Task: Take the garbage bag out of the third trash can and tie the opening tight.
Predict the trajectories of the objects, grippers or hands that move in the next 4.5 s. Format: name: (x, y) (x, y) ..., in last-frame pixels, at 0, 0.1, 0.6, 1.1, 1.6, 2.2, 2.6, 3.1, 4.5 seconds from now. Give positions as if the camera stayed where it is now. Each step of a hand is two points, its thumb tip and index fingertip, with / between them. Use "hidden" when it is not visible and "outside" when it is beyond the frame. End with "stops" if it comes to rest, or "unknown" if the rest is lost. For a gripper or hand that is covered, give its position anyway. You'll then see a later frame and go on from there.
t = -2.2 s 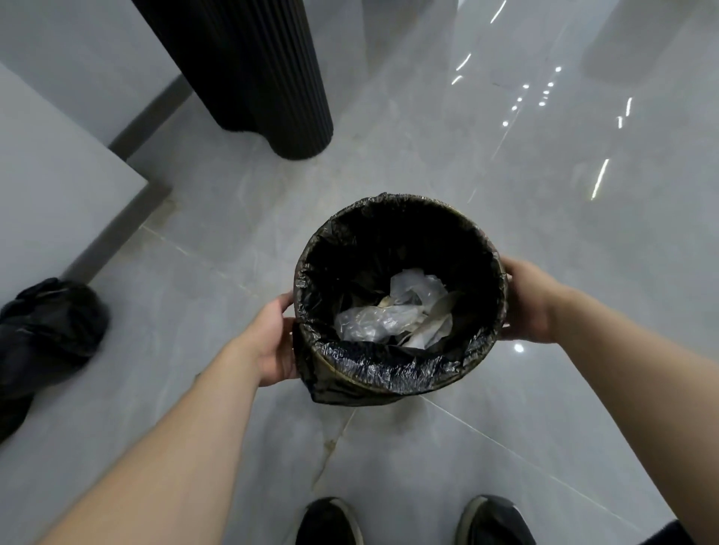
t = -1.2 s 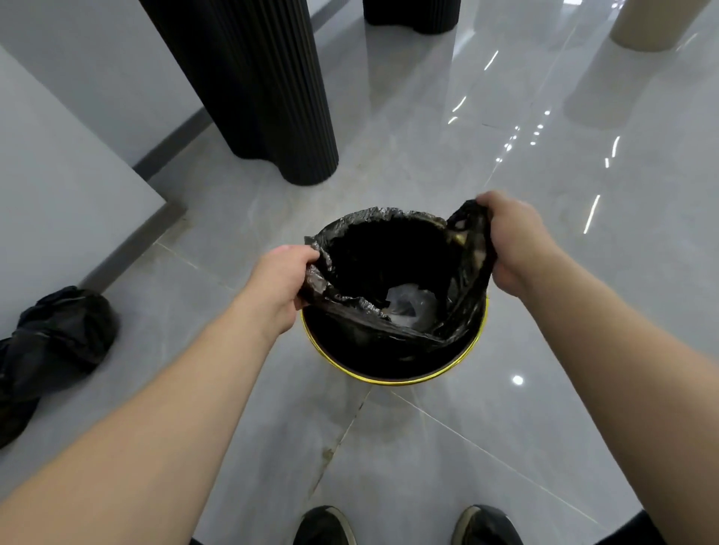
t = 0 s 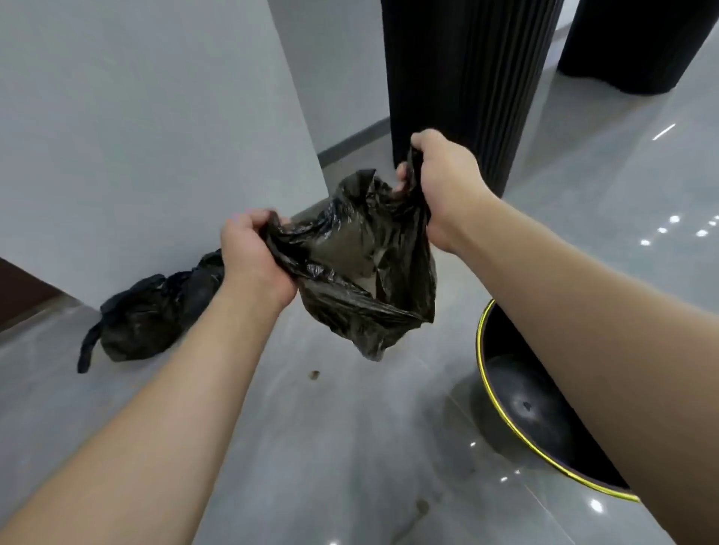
black garbage bag with paper waste: (357, 264) (350, 295) (331, 306) (344, 334) (319, 343) (305, 325) (317, 344) (333, 345) (334, 393)
left hand: (280, 220)/(274, 225) (279, 272)/(279, 272) (353, 332)/(322, 248) (333, 319)/(318, 326) (274, 391)/(263, 389) (261, 338)/(244, 327) (265, 410)/(271, 405) (306, 421)/(310, 410) (286, 358)/(297, 353)
right hand: (414, 145)/(404, 161) (415, 202)/(410, 211) (371, 207)/(388, 235) (370, 302)/(353, 271) (372, 358)/(396, 340) (348, 276)/(354, 294) (372, 319)/(368, 328) (377, 300)/(376, 288) (349, 375)/(356, 379)

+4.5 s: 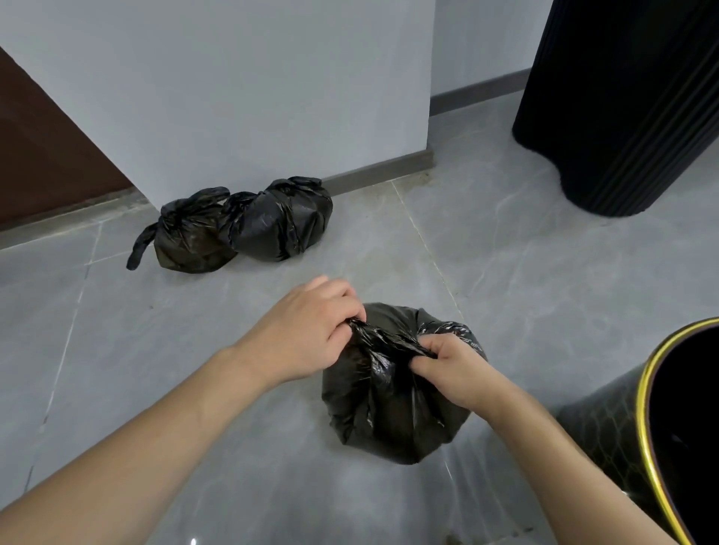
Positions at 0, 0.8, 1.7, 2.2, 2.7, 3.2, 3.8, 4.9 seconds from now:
black garbage bag with paper waste: (395, 384) (404, 415) (408, 381) (438, 398) (411, 387) (377, 390) (396, 360) (470, 460)
left hand: (346, 322)/(359, 320) (388, 303)/(405, 309) (380, 342)/(382, 334) (417, 372)/(413, 358) (365, 333)/(381, 350) (343, 302)/(348, 310) (319, 339)/(305, 348) (451, 474)/(445, 515)
right hand: (413, 365)/(421, 373) (380, 373)/(406, 380) (432, 345)/(418, 350) (437, 332)/(419, 360) (455, 308)/(456, 339) (413, 326)/(440, 345) (453, 345)/(463, 377) (504, 412)/(484, 433)

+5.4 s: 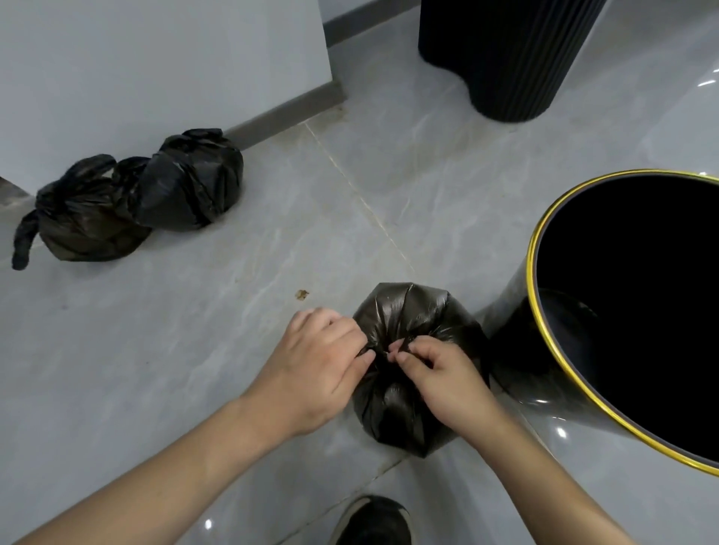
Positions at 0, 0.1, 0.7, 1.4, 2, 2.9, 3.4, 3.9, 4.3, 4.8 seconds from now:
black garbage bag with paper waste: (410, 366) (409, 370) (390, 390) (401, 395) (397, 380) (410, 371) (407, 355) (397, 351) (397, 352) (294, 213)
left hand: (370, 350)/(352, 358) (373, 335)/(363, 339) (382, 316)/(388, 331) (386, 312)/(398, 329) (383, 331)/(394, 331) (395, 339)/(407, 328) (386, 315)/(390, 323) (334, 319)/(340, 325) (367, 315)/(359, 296) (254, 190)/(261, 190)
right hand: (397, 355)/(387, 365) (395, 364)/(395, 382) (383, 367)/(404, 381) (403, 363)/(410, 369) (411, 359)/(403, 349) (424, 344)/(421, 346) (427, 331)/(425, 322) (446, 328)/(452, 319) (429, 325)/(457, 300) (329, 166)/(350, 144)

